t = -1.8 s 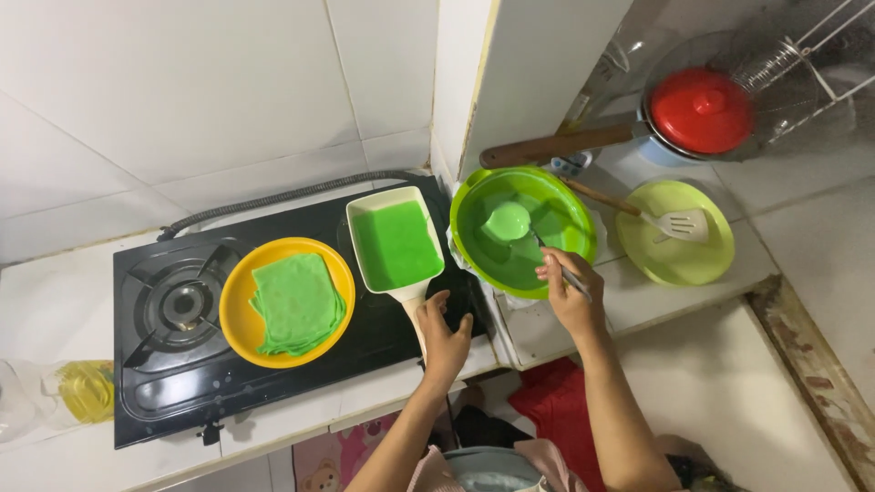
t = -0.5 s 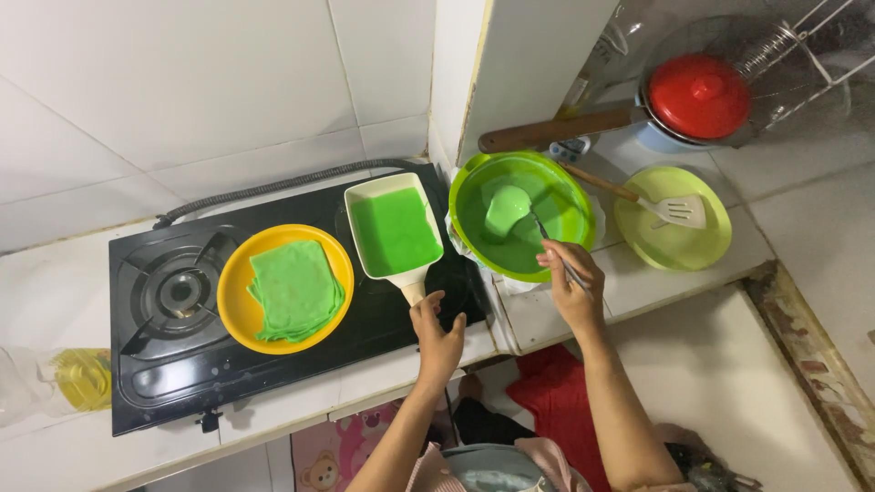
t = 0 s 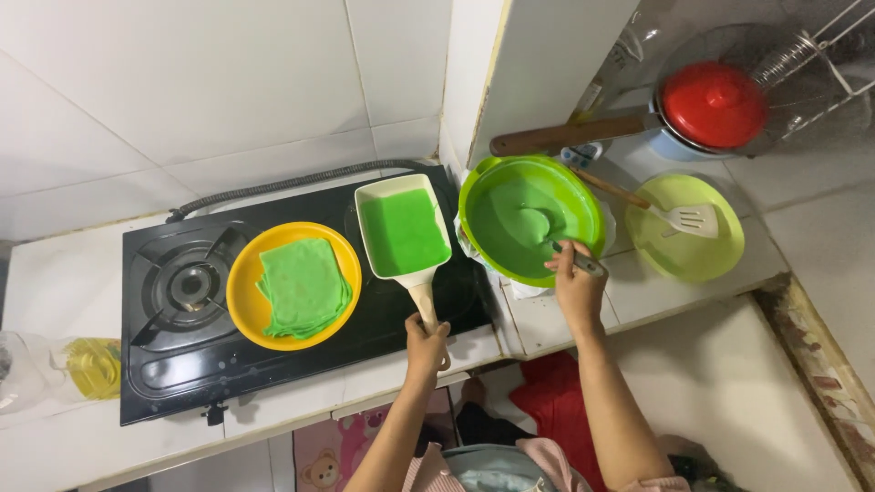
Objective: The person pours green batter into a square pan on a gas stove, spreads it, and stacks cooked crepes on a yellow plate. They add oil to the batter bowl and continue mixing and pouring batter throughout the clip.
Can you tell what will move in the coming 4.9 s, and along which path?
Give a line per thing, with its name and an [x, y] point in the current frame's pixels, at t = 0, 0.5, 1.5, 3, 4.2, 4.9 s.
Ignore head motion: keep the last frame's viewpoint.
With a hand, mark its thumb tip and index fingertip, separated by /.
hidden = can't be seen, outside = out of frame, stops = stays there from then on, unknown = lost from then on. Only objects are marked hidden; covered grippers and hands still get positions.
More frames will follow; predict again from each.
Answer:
metal ladle with grey handle: [552, 243] [570, 221] [535, 217] [538, 225] [544, 238] [565, 227]
left hand: [449, 327]/[419, 317] [444, 331]/[443, 327] [445, 333]/[444, 328] [443, 332]/[443, 323] stops
right hand: [565, 247]/[559, 246] [580, 221]/[573, 223] [564, 215]/[552, 214] [549, 228]/[540, 226] [567, 256]/[558, 249] [558, 247]/[556, 242]

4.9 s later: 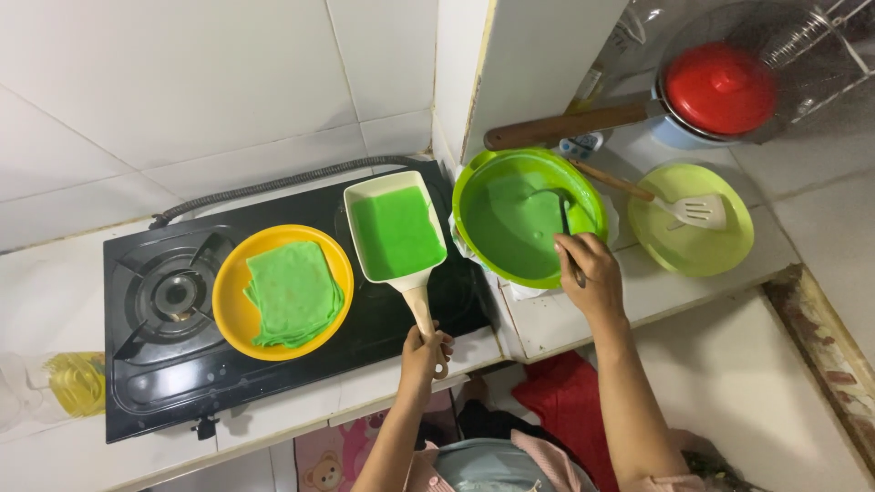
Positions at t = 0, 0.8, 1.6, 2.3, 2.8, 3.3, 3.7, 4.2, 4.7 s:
metal ladle with grey handle: [565, 224] [545, 239] [516, 238] [533, 232] [546, 242] stops
right hand: [558, 246]/[555, 240] [559, 258]/[555, 256] [520, 250]/[517, 245] [552, 229]/[544, 226] [567, 238]/[557, 236] [559, 237]/[547, 239] [560, 238]/[550, 239] stops

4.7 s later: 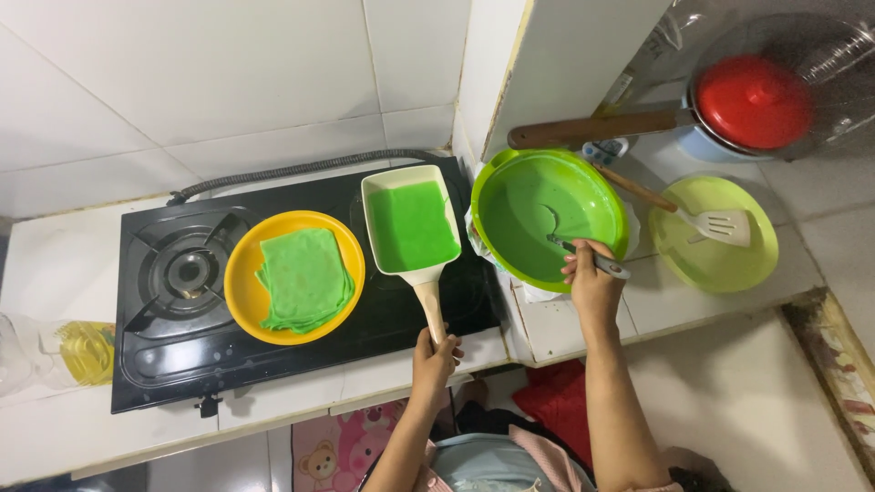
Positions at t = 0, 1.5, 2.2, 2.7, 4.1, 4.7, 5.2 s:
metal ladle with grey handle: [565, 245] [559, 216] [579, 219] [560, 247] [580, 252] [589, 218] [552, 224]
right hand: [583, 245]/[573, 244] [550, 236]/[544, 227] [569, 235]/[563, 235] [582, 246]/[574, 243] [609, 248]/[602, 248] [592, 244]/[587, 237] [565, 228]/[556, 225]

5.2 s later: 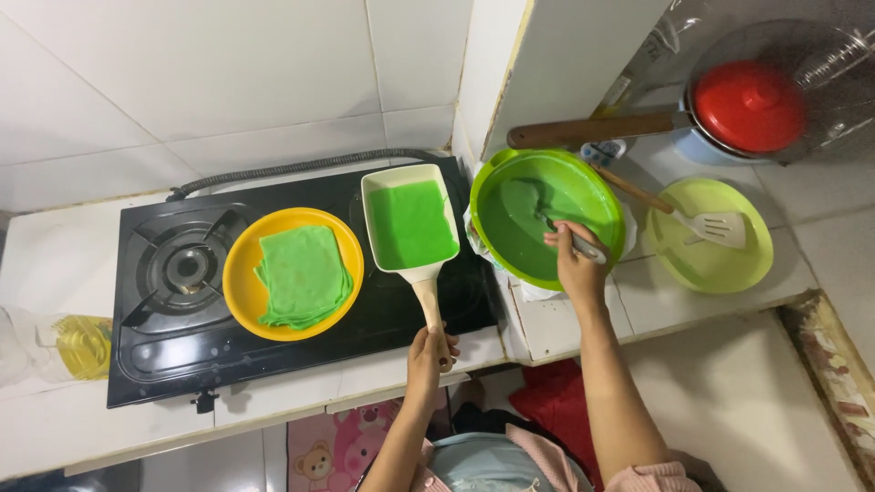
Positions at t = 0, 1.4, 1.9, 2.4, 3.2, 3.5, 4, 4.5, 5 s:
metal ladle with grey handle: [550, 223] [565, 240] [579, 219] [552, 227] [586, 228] [579, 250] [590, 220] [552, 216] [551, 229]
right hand: [562, 227]/[554, 224] [600, 246]/[592, 243] [575, 242]/[569, 237] [577, 226]/[571, 222] [582, 252]/[576, 245] [609, 251]/[602, 249] [598, 247]/[591, 242] [562, 232]/[556, 227] [583, 247]/[572, 243]

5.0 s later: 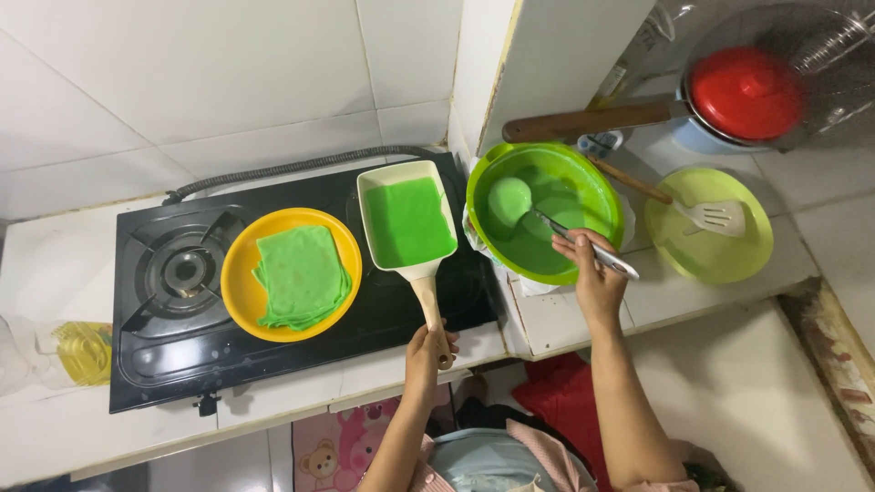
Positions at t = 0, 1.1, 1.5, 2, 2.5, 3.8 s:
metal ladle with grey handle: [548, 221] [574, 224] [560, 237] [557, 242] [543, 245] [577, 236]
right hand: [580, 239]/[570, 236] [600, 247]/[591, 243] [579, 249]/[573, 246] [577, 247]/[569, 246] [567, 244]/[556, 245] [598, 241]/[592, 238]

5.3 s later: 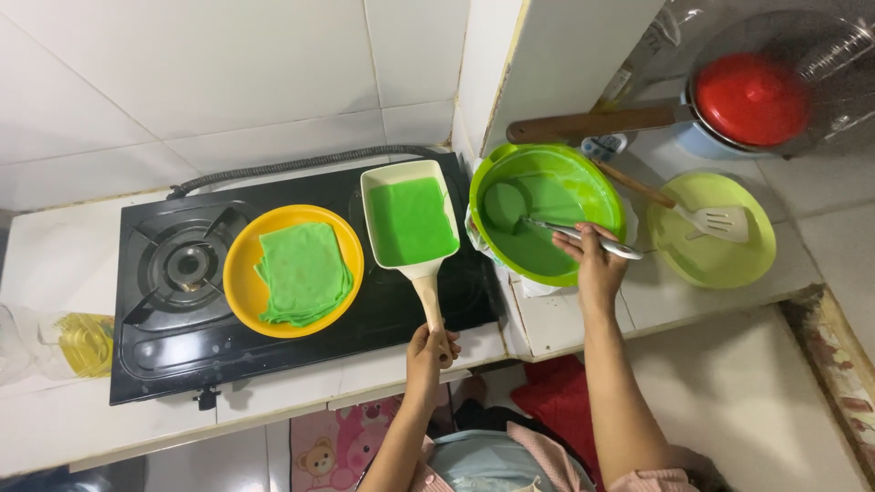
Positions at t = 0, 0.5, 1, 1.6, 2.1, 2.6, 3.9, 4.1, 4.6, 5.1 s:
metal ladle with grey handle: [552, 227] [588, 216] [594, 245] [598, 220] [586, 258] [586, 224] [579, 216] [571, 213] [537, 239] [577, 210]
right hand: [586, 229]/[580, 225] [590, 245]/[580, 238] [637, 256]/[628, 253] [599, 249]/[590, 243] [625, 254]/[618, 256] [605, 242]/[597, 243] [579, 248]/[572, 241] [565, 237]/[560, 231] [557, 253]/[548, 249] [602, 201]/[587, 202]

